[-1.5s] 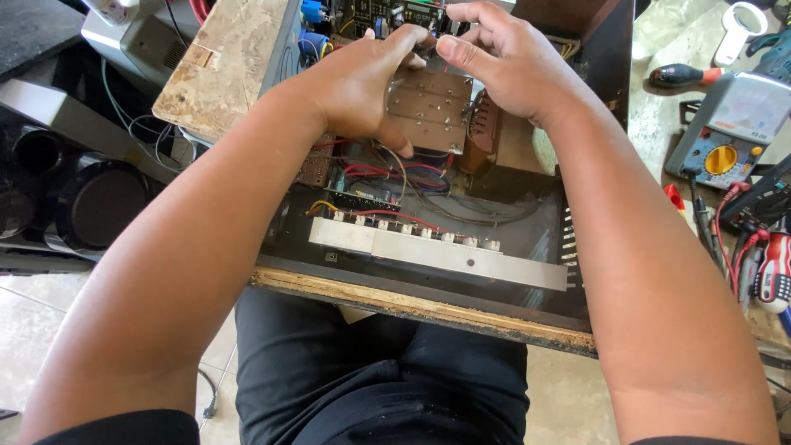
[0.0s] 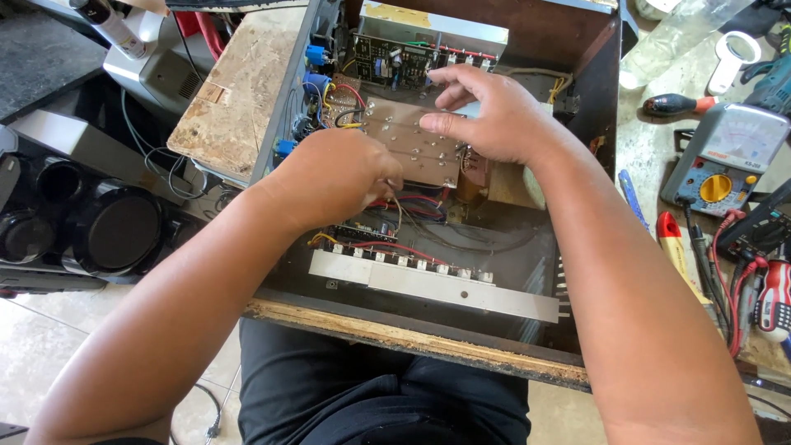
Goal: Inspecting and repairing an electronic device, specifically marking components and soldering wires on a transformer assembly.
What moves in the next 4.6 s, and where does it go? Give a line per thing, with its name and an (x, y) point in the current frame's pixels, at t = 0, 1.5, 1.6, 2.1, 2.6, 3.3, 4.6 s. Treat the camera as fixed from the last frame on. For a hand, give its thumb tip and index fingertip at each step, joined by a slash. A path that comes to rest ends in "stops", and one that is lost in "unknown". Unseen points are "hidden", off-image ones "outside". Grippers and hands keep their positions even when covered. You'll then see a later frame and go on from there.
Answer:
bundle of red and black wires: (414, 204) (403, 210) (404, 209) (409, 212) (403, 207) (422, 213) (432, 233)
left hand: (384, 190)/(390, 194) (384, 198)/(385, 205) (374, 199)/(381, 203) (376, 199)/(382, 209) (384, 198)/(385, 206) (396, 217)/(403, 205) (416, 236)/(409, 231)
right hand: (425, 122)/(429, 77) (430, 216)/(432, 218) (428, 210)/(422, 205) (436, 229)/(438, 232) (427, 227)/(427, 228) (592, 284)/(579, 249) (511, 301)/(512, 255)

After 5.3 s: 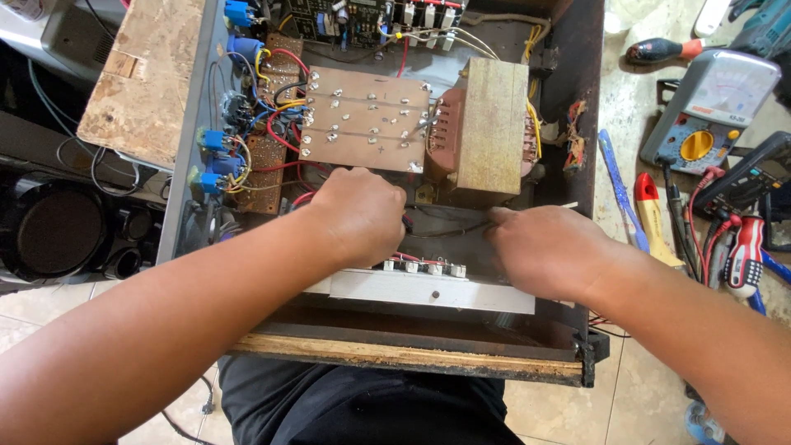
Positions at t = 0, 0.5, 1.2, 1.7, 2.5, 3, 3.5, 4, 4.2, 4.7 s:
left hand: (389, 213)/(381, 217) (388, 227)/(374, 237) (392, 227)/(383, 230) (394, 217)/(394, 218) (410, 218)/(392, 211) (414, 212)/(392, 220) (399, 218)/(388, 224) (391, 219)/(390, 231) (398, 212)/(392, 223) (397, 205)/(396, 215)
right hand: (497, 253)/(495, 254) (468, 252)/(471, 255) (465, 236)/(439, 226) (451, 240)/(439, 230) (459, 252)/(433, 228) (456, 246)/(436, 226) (485, 233)/(461, 231) (494, 235)/(470, 235) (490, 233)/(467, 228) (500, 240)/(481, 237)

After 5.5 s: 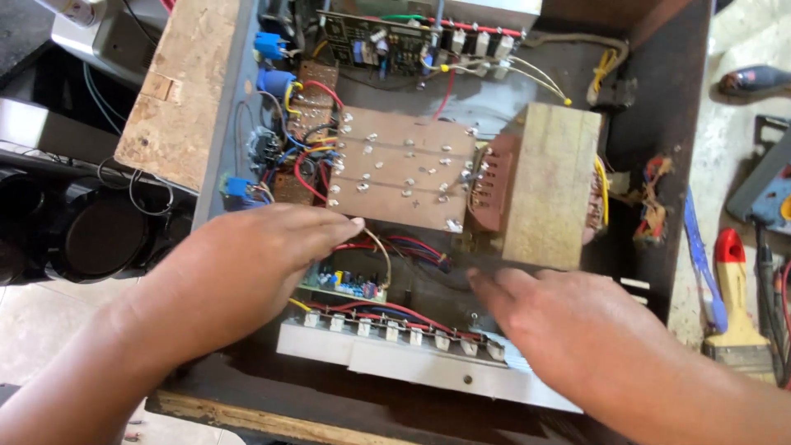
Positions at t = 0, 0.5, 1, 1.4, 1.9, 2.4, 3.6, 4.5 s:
bundle of red and black wires: (405, 250) (382, 250) (379, 248) (377, 252) (374, 243) (366, 234) (380, 246) (380, 246)
left hand: (301, 259)/(355, 226) (309, 267)/(335, 255) (312, 260)/(335, 248) (313, 248)/(353, 238) (262, 254)/(304, 245) (277, 265)/(315, 241) (201, 208)/(227, 183) (359, 246)/(415, 124)
right hand: (536, 316)/(475, 269) (450, 291)/(400, 255) (411, 290)/(378, 238) (394, 286)/(358, 253) (402, 287)/(374, 274) (364, 252)/(363, 241) (381, 314)/(402, 269) (419, 247)/(425, 125)

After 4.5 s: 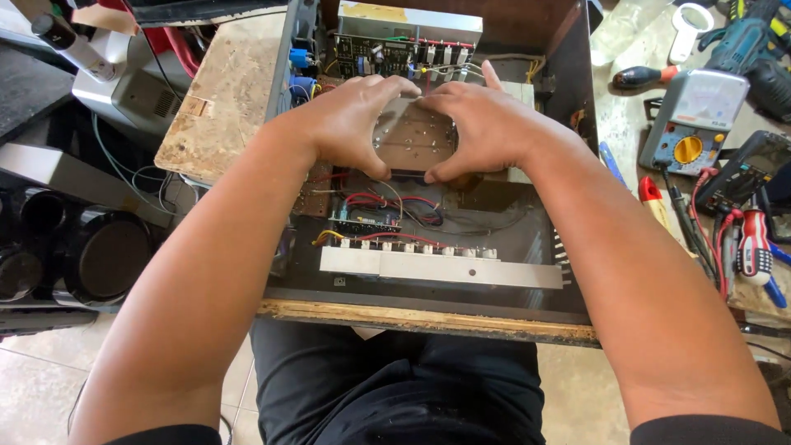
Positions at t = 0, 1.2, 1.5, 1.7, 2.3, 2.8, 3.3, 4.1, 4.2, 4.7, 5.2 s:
left hand: (382, 181)/(415, 91) (383, 180)/(409, 84) (381, 181)/(412, 85) (381, 181)/(412, 85) (384, 170)/(411, 74) (381, 181)/(411, 93) (383, 184)/(409, 96) (383, 186)/(401, 96) (385, 186)/(403, 94) (385, 190)/(401, 94) (405, 182)/(411, 108)
right hand: (426, 181)/(419, 99) (422, 177)/(413, 96) (421, 178)/(414, 98) (419, 178)/(413, 99) (418, 170)/(414, 88) (418, 179)/(412, 100) (419, 180)/(415, 102) (463, 82)/(453, 58) (460, 84)/(449, 63) (457, 83)/(445, 58) (467, 80)/(457, 56)

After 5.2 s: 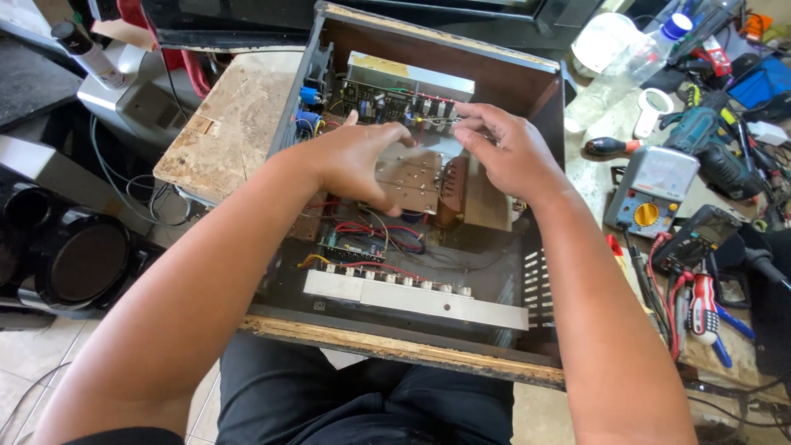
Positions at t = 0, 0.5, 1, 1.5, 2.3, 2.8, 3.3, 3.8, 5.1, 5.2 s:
black soldering iron: (761, 262) (761, 262) (761, 262) (761, 262) (761, 262) outside (549, 176) (703, 259) outside outside
left hand: (396, 217)/(408, 151) (440, 177)/(434, 175) (437, 177)/(431, 173) (429, 170)/(435, 177) (437, 168)/(439, 171) (424, 173)/(438, 182) (422, 172)/(440, 179) (422, 181)/(425, 180) unknown
right hand: (461, 134)/(453, 113) (461, 137)/(453, 122) (454, 149)/(443, 136) (717, 131)/(744, 95) outside outside (551, 176)/(564, 175) (741, 295)/(751, 282) outside outside

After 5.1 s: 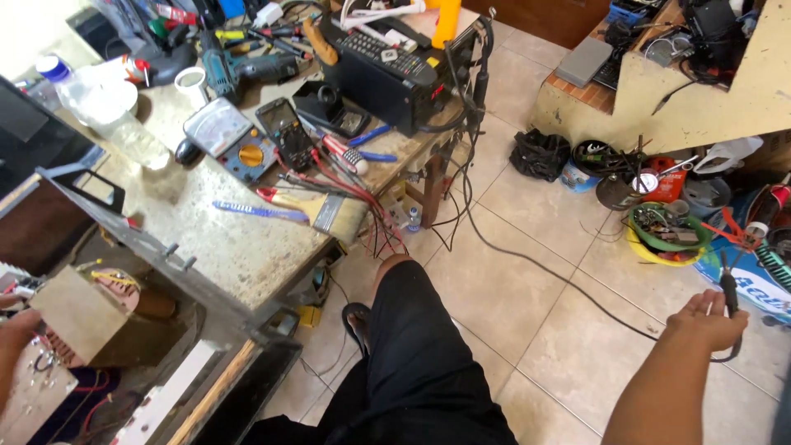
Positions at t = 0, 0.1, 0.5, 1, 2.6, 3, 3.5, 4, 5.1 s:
black soldering iron: (730, 294) (704, 280) (568, 249) (451, 240) (280, 318) (284, 339) (320, 322) (77, 425) outside
right hand: (744, 317)/(723, 300) (716, 296)/(699, 286) (585, 264)/(581, 255) (478, 257)/(481, 219) unknown

